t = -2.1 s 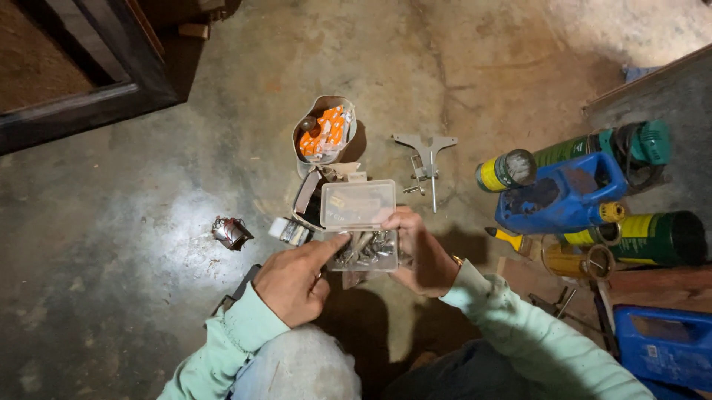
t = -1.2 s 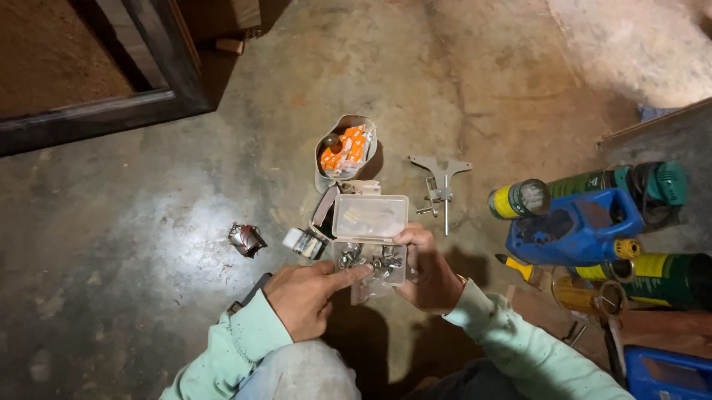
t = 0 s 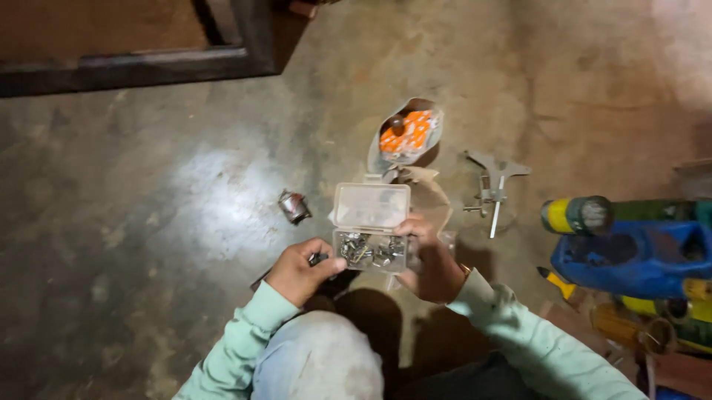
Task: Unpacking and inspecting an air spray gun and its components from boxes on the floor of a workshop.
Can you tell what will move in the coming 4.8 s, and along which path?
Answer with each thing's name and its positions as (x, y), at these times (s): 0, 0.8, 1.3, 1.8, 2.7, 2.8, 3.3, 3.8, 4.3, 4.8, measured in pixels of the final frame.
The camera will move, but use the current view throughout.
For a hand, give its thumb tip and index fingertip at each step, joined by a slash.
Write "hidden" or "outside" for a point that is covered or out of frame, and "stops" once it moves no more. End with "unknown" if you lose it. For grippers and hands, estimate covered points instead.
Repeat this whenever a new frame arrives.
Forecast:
clear plastic hinged parts box: (370, 230) (230, 226) stops
small red and grey plastic packet: hidden hidden (289, 296) (291, 289) (298, 276) (300, 276) (301, 273) (301, 273) (299, 273) (305, 275)
small dark metal fitting: hidden hidden hidden (325, 236) (326, 234) (319, 237) (313, 244) (314, 244) (334, 233) (321, 240)
left hand: (339, 264)/(333, 263) (231, 263)/(231, 266) (293, 260)/(300, 259) (289, 253)/(302, 248) (298, 245)/(305, 240) (299, 244)/(304, 238) (296, 241)/(300, 233) (296, 241)/(301, 234) (297, 240)/(300, 231) (310, 243)/(306, 235)
right hand: (394, 267)/(403, 231) (324, 280)/(316, 262) (316, 272)/(309, 260) (334, 240)/(324, 240) (329, 241)/(327, 229) (327, 241)/(322, 229) (321, 249)/(314, 234) (323, 249)/(317, 235) (342, 240)/(330, 228) (325, 251)/(318, 234)

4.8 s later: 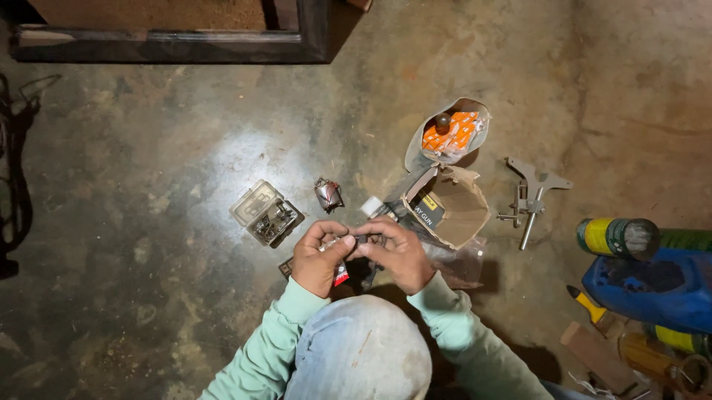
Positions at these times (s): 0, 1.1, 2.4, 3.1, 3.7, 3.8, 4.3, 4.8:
small red and grey plastic packet: (339, 271) (339, 277) (329, 252) (336, 277) hidden hidden hidden (314, 287)
small dark metal fitting: (359, 238) (379, 226) (364, 239) (363, 237) (376, 235) (374, 234) (368, 249) (377, 237)
left hand: (347, 240)/(344, 231) (344, 246)/(344, 223) (347, 247)/(342, 223) (346, 241)/(350, 230) (369, 255)/(350, 219) (375, 256)/(362, 217) (364, 262)/(363, 243) (312, 261)/(319, 259)
right hand: (364, 250)/(358, 232) (383, 232)/(377, 219) (366, 247)/(364, 234) (370, 245)/(366, 237) (388, 228)/(368, 219) (390, 230)/(370, 220) (374, 261)/(371, 255) (382, 244)/(380, 234)

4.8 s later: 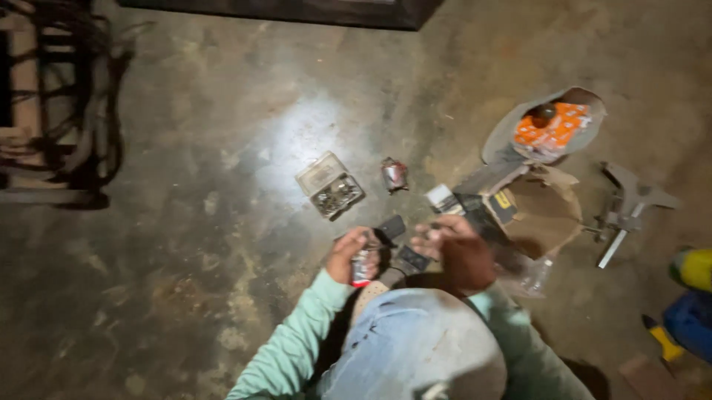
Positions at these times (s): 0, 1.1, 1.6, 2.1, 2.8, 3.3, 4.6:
small red and grey plastic packet: (362, 266) (377, 266) (385, 268) (392, 268) hidden hidden (425, 246)
small dark metal fitting: (434, 227) (418, 234) (422, 240) (419, 243) (413, 242) hidden hidden
left hand: (363, 240)/(370, 239) (384, 240)/(394, 230) (399, 250)/(400, 232) (406, 248)/(405, 235) (330, 196)/(328, 183) (369, 241)/(369, 239) (392, 194)/(454, 197)
right hand: (438, 235)/(437, 224) (426, 244)/(421, 228) (425, 245)/(421, 235) (423, 249)/(419, 238) (419, 250)/(412, 237) (402, 266)/(399, 237) (445, 258)/(437, 249)

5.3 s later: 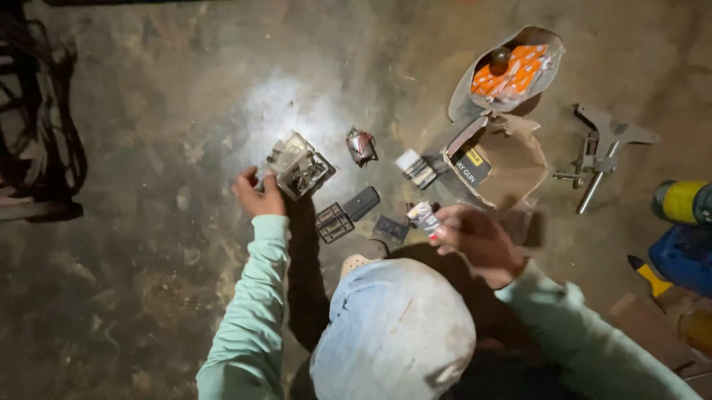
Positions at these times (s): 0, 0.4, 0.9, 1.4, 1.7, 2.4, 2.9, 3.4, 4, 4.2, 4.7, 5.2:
clear plastic hinged parts box: (298, 167) (296, 171) (302, 173) (315, 169) (314, 164) (300, 163) (304, 171) stops
small red and grey plastic packet: (425, 220) (468, 207) (341, 203) (340, 159) (340, 159) (327, 163) (318, 167) (324, 167) (328, 162) (328, 163) (371, 201) (392, 201)
left hand: (270, 171)/(264, 169) (273, 174)/(272, 175) (268, 176)/(273, 179) (304, 185)/(290, 165) (309, 171)/(308, 143) (341, 166)/(338, 158) (303, 181)/(300, 175) (324, 184)/(321, 174) (333, 180)/(329, 172) (328, 176)/(326, 170) (357, 201)/(360, 199) (384, 214)/(382, 208)
right hand: (443, 232)/(437, 221) (486, 221)/(482, 207) (356, 206)/(349, 194) (380, 186)/(380, 162) (406, 200)/(405, 183) (399, 206)/(399, 191) (392, 211)/(391, 194) (384, 215)/(381, 199) (367, 230)/(362, 216) (366, 230)/(360, 216) (369, 206)/(372, 178) (401, 213)/(394, 191)

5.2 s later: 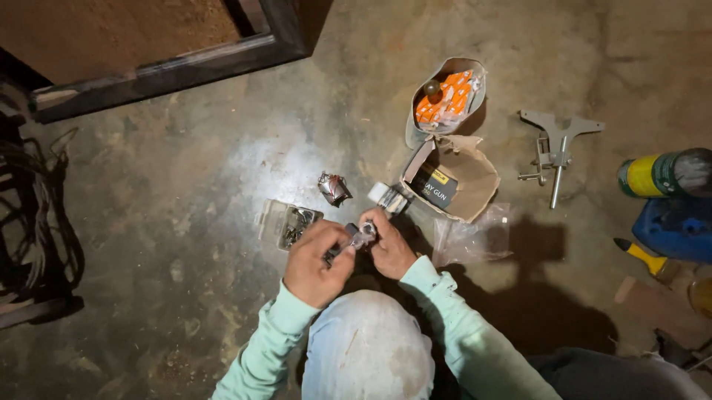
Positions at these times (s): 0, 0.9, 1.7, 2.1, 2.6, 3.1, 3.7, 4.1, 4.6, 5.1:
small red and grey plastic packet: (360, 237) (359, 228) (359, 230) (362, 230) (356, 226) (360, 241) (371, 246) (337, 244) (295, 230) hidden
left hand: (346, 250)/(344, 245) (348, 240)/(347, 222) (350, 240)/(346, 230) (352, 237)/(350, 228) (347, 245)/(346, 222) (352, 256)/(350, 231) (362, 265)/(360, 248) (333, 264)/(324, 252) (260, 244)/(249, 246) (309, 250)/(291, 227)
right hand: (376, 245)/(363, 227) (362, 237)/(361, 213) (364, 237)/(358, 217) (359, 245)/(359, 220) (370, 231)/(355, 220) (364, 245)/(356, 237) (370, 252)/(365, 247) (357, 267)/(357, 226) (378, 247)/(376, 230) (381, 250)/(379, 235)

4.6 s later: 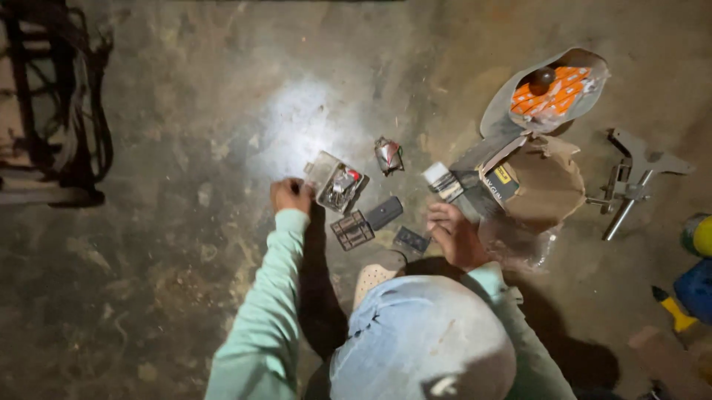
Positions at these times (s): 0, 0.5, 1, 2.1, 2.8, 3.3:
clear plastic hinged parts box: (336, 182) (355, 183) (411, 199) (555, 188) (520, 189) (520, 189)
flat black rectangular case: (384, 212) (384, 212) (384, 212) (384, 212) (401, 212) (415, 213)
left hand: (308, 184)/(297, 182) (361, 206)/(353, 178) (409, 220)/(401, 177) (529, 203)/(575, 163) (451, 199)/(454, 176) (418, 213)/(428, 212)
right hand: (431, 226)/(433, 208) (429, 229)/(431, 213) (464, 210)/(438, 176) (446, 238)/(445, 228) (422, 270)/(426, 266) (442, 221)/(440, 204)

